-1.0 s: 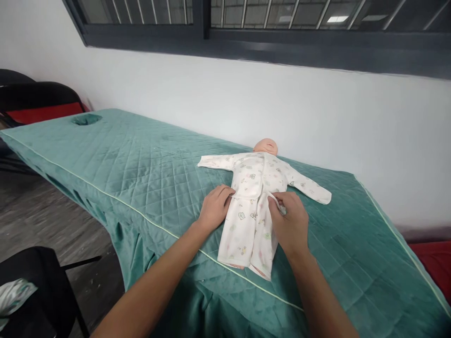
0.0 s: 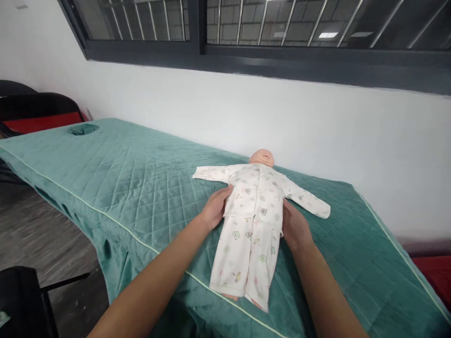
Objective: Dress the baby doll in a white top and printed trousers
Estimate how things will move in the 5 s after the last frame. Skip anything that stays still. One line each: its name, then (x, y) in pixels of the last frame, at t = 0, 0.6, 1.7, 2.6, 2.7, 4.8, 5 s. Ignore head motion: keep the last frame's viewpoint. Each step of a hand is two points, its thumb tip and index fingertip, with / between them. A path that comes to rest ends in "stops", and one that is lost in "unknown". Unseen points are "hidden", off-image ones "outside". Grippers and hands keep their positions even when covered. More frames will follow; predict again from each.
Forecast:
baby doll: (255, 199) (263, 189) (262, 188) (266, 190) stops
white printed baby top: (255, 192) (263, 184) (261, 185) (263, 185) (262, 185) (265, 194) (265, 194)
white printed baby trousers: (247, 257) (255, 241) (253, 240) stops
white and teal baby clothes bundle: (3, 318) hidden hidden hidden hidden hidden (46, 245)
left hand: (235, 186)/(240, 190) (252, 178)/(254, 179) (230, 168)/(237, 170) (210, 170)/(209, 165) (210, 170)/(209, 165) unknown
right hand: (281, 197)/(276, 195) (284, 188)/(277, 183) (296, 188)/(286, 187) (331, 207)/(332, 199) (332, 208)/(334, 200) (313, 275)/(317, 259) (253, 321)/(263, 249)

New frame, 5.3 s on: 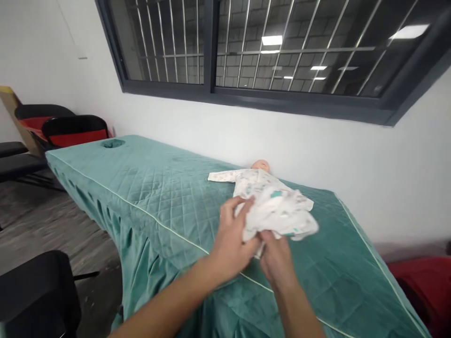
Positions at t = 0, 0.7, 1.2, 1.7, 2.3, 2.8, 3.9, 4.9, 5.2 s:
white and teal baby clothes bundle: (278, 214) (323, 247) (313, 224) stops
left hand: (257, 233)/(252, 198) (253, 179)/(255, 174) (256, 169)/(261, 171) (256, 171)/(262, 171) (256, 172)/(263, 172) (256, 176)/(260, 177) stops
right hand: (254, 227)/(254, 211) (313, 235)/(321, 220) (262, 176)/(262, 172) (261, 177)/(259, 174) (261, 177)/(258, 173) (260, 184)/(260, 179) stops

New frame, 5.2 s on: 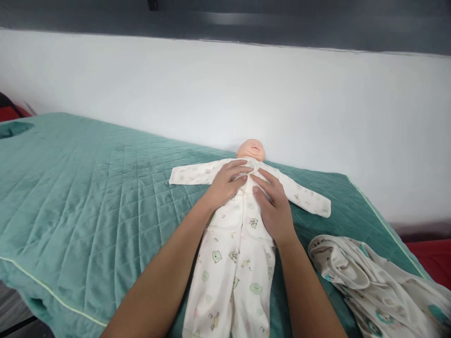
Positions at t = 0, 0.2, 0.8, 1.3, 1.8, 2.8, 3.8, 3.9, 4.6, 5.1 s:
white printed baby top: (246, 194) (246, 194) (247, 194) (247, 194) (245, 193) (247, 192) (246, 192) (240, 192) (242, 193) (220, 191)
left hand: (245, 177)/(255, 171) (245, 177)/(255, 173) (245, 183)/(250, 184) (247, 196)/(250, 197) (245, 198)/(250, 197) (248, 199)/(246, 198) (249, 193)/(244, 193) (245, 183)/(240, 186) (241, 181)/(237, 183) (216, 172)/(213, 166)
right hand: (255, 188)/(250, 177) (256, 187)/(251, 178) (259, 188)/(259, 191) (251, 197)/(259, 193) (249, 196)/(259, 192) (251, 195)/(257, 187) (267, 183)/(269, 191) (278, 182)/(281, 193) (264, 184)/(266, 181) (272, 185)/(277, 175)

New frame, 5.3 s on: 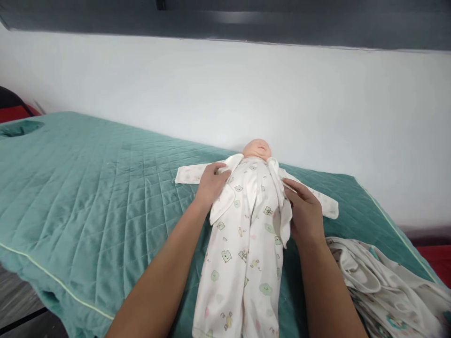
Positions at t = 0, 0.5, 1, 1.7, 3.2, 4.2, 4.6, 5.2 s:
white printed baby top: (225, 192) (225, 194) (215, 188) (217, 190) (219, 185) (212, 190) stops
left hand: (229, 171)/(227, 166) (232, 174)/(231, 177) (215, 172)/(214, 169) (220, 182)/(225, 174) (218, 174)/(227, 162) (213, 176)/(214, 163) stops
right hand: (283, 187)/(284, 180) (277, 187)/(277, 184) (284, 193)/(285, 189) (282, 190)/(282, 192) (285, 191)/(278, 178) (290, 188)/(295, 181) (285, 187)/(290, 177) (290, 187)/(294, 179)

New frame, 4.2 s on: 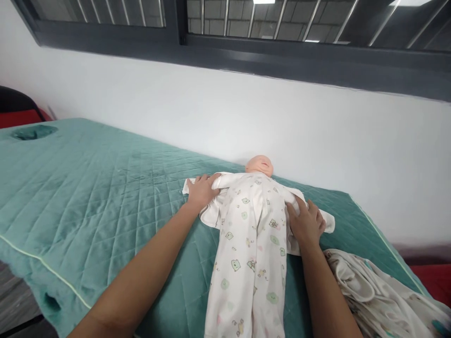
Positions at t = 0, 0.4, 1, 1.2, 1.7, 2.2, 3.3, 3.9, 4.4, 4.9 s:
baby doll: (256, 213) (256, 213) (256, 213) (256, 213) (255, 210) (258, 209) (265, 211) (257, 208) (257, 208) (252, 208)
white printed baby top: (216, 201) (217, 201) (218, 202) (216, 202) (217, 204) (216, 205) (222, 203) (219, 202) (295, 216) (297, 220)
left hand: (219, 188)/(220, 175) (219, 187)/(221, 174) (218, 188)/(221, 175) (218, 188)/(221, 175) (217, 186)/(222, 174) (215, 182)/(220, 174) (212, 180)/(214, 169) (212, 180)/(215, 171) (231, 184)/(235, 178) (291, 200)/(287, 201)
right hand: (290, 202)/(295, 196) (285, 201)/(290, 192) (290, 201)/(293, 194) (290, 203)/(292, 192) (243, 185)/(238, 171) (219, 185)/(223, 181) (226, 179)/(228, 176) (287, 193)/(287, 186) (300, 201)/(298, 193) (297, 198)/(293, 199)

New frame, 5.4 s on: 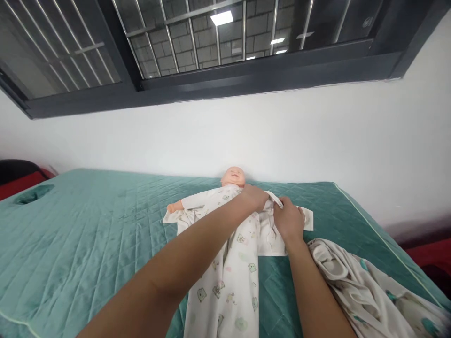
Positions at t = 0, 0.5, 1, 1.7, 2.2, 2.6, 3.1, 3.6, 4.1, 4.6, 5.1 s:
baby doll: (229, 219) (227, 221) (220, 213) (217, 220) stops
white printed baby trousers: (228, 269) (228, 269) (228, 269) (228, 269) (228, 269) (228, 269) (214, 263) (210, 272) (210, 276) (211, 279) (210, 280)
left hand: (258, 209)/(262, 205) (267, 209)/(266, 210) (255, 194)/(258, 189) (255, 201)/(258, 198) (260, 206)/(262, 198) (215, 195)/(218, 189) (216, 199)/(214, 197) (214, 204)/(217, 204) (217, 207)/(215, 213) (214, 203)/(207, 218) (210, 202)/(201, 217)
right hand: (278, 202)/(277, 202) (276, 203)/(277, 203) (286, 200)/(287, 199) (285, 199)/(292, 194) (289, 196)/(295, 196) (269, 197)/(266, 193) (222, 208)/(227, 192) (217, 217)/(222, 205) (220, 210)/(234, 224) (220, 216)/(241, 222) (220, 245)/(245, 234)

